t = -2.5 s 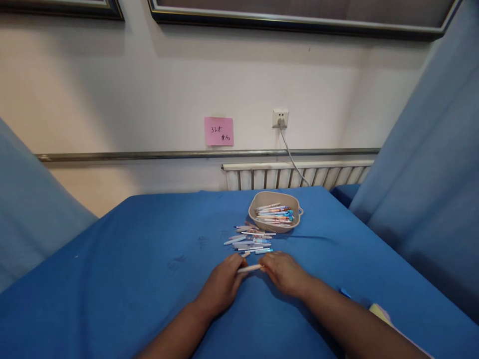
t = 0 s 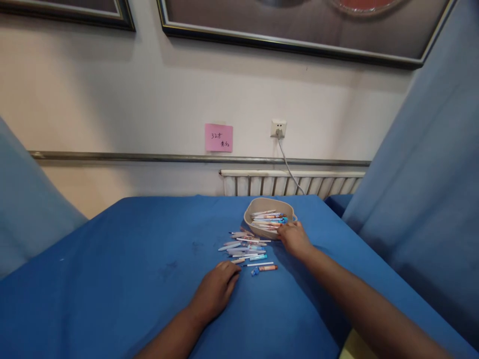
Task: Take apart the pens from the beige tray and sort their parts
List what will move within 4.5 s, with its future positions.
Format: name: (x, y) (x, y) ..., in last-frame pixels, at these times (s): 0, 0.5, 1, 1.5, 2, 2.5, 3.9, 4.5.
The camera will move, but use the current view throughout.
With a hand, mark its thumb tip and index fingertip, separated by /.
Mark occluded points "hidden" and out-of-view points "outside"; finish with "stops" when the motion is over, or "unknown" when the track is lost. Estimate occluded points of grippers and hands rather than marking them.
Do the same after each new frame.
beige plastic tray: (269, 217) (282, 219) (303, 243) (308, 245) stops
pale pink pen: hidden hidden hidden hidden (281, 240) (253, 284) (253, 280) (253, 276)
left hand: (238, 275)/(243, 275) (229, 267)/(234, 266) (242, 279)/(249, 272) (253, 287)/(261, 283) (243, 281)/(246, 263) (245, 282)/(245, 287) (242, 278)/(247, 260) (239, 277)/(247, 266)
right hand: (279, 235)/(279, 236) (292, 238)/(290, 239) (321, 274)/(312, 276) (307, 262)/(313, 263) (293, 249)/(293, 251) (260, 284)/(261, 290) (263, 278)/(262, 283) (267, 275)/(265, 279)

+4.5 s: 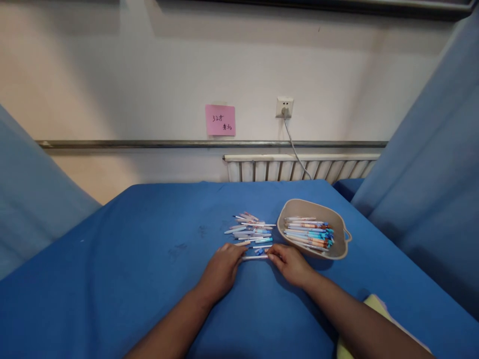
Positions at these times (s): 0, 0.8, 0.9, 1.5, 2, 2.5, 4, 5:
pale pink pen: (256, 257) (260, 257) (260, 265) (261, 255) (268, 252) (268, 252) hidden hidden
left hand: (243, 259)/(249, 248) (247, 260)/(253, 256) (250, 262)/(256, 255) (247, 259)/(253, 246) (260, 256)/(261, 254) (252, 265)/(258, 262) (251, 265)/(251, 258) (249, 260)/(253, 252)
right hand: (270, 256)/(268, 260) (276, 262)/(271, 262) (269, 265)/(263, 265) (263, 263)/(257, 252) (280, 245)/(274, 242) (311, 243)/(312, 238) (267, 259)/(270, 260) (265, 262)/(264, 264)

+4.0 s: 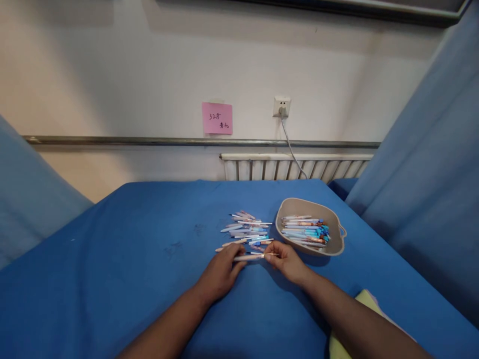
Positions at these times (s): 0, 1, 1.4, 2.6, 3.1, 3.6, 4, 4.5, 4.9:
peach pen: (253, 257) (256, 259) (258, 260) (257, 259) (239, 255) (241, 258) (244, 263) stops
left hand: (247, 263)/(248, 256) (245, 258)/(250, 250) (244, 259)/(247, 241) (254, 269)/(257, 257) (238, 258)/(240, 256) (238, 259)/(242, 258) (239, 261)/(244, 261) (240, 262)/(246, 257) (240, 263)/(245, 262)
right hand: (263, 257)/(266, 258) (262, 260)/(260, 262) (261, 261)/(260, 263) (260, 263)/(253, 259) (263, 262)/(262, 262) (258, 261)/(250, 254) (253, 265)/(252, 264) (253, 265)/(252, 262) (256, 263)/(259, 265)

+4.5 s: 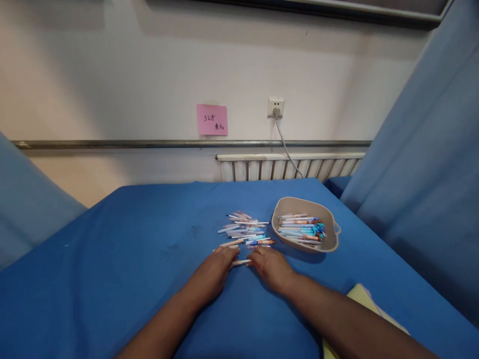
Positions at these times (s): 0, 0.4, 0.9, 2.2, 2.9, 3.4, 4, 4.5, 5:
peach pen: (241, 262) (241, 262) (242, 258) (240, 260) (217, 244) (226, 249) stops
light blue pen: hidden hidden hidden hidden hidden hidden hidden (296, 224) (249, 270)
left hand: (237, 262)/(243, 257) (237, 263)/(241, 262) (236, 261)/(238, 262) (241, 262)/(243, 265) (217, 245)/(218, 249) (226, 262)/(226, 258) (249, 260)/(249, 262) (242, 260)/(246, 257) (248, 272)/(248, 272)
right hand: (250, 265)/(249, 261) (253, 263)/(255, 265) (256, 256)/(255, 260) (255, 264)/(250, 265) (265, 254)/(264, 259) (262, 261)/(254, 253) (288, 235)/(286, 235) (303, 230)/(306, 232) (253, 268)/(254, 280)

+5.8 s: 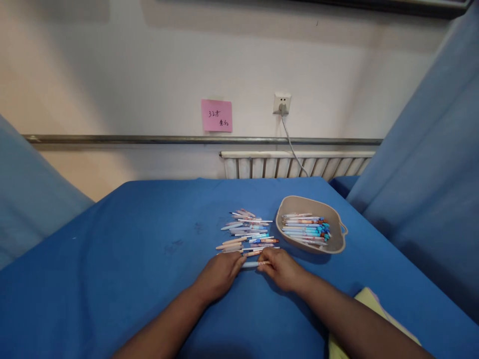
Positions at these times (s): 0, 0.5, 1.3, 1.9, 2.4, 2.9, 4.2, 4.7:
light blue pen: (253, 264) (253, 263) (253, 261) (237, 262) (222, 269) (222, 269) hidden hidden
white pen: hidden hidden hidden hidden hidden (294, 210) (255, 265) (252, 267)
left hand: (246, 261)/(243, 271) (247, 263)/(250, 252) (250, 266)/(250, 263) (241, 262)/(243, 258) (263, 287)/(264, 288) (257, 278)/(259, 281) (245, 263)/(251, 255) (245, 267)/(254, 255)
right hand: (259, 267)/(260, 269) (260, 267)/(261, 267) (259, 264)/(255, 264) (270, 262)/(263, 257) (309, 239)/(319, 242) (299, 223)/(302, 228) (260, 268)/(263, 272) (259, 270)/(262, 273)

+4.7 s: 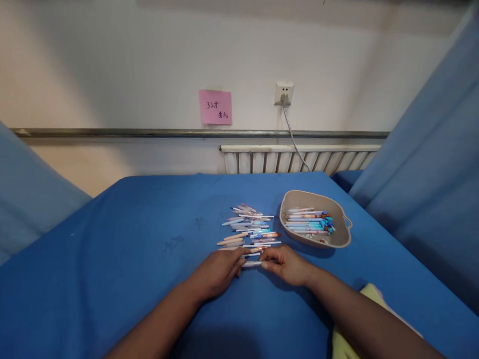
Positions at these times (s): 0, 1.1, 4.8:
left hand: (247, 264)/(256, 251) (244, 263)/(251, 257) (301, 328)/(315, 310)
right hand: (262, 266)/(264, 269) (272, 261)/(270, 261) (265, 264)/(267, 267)

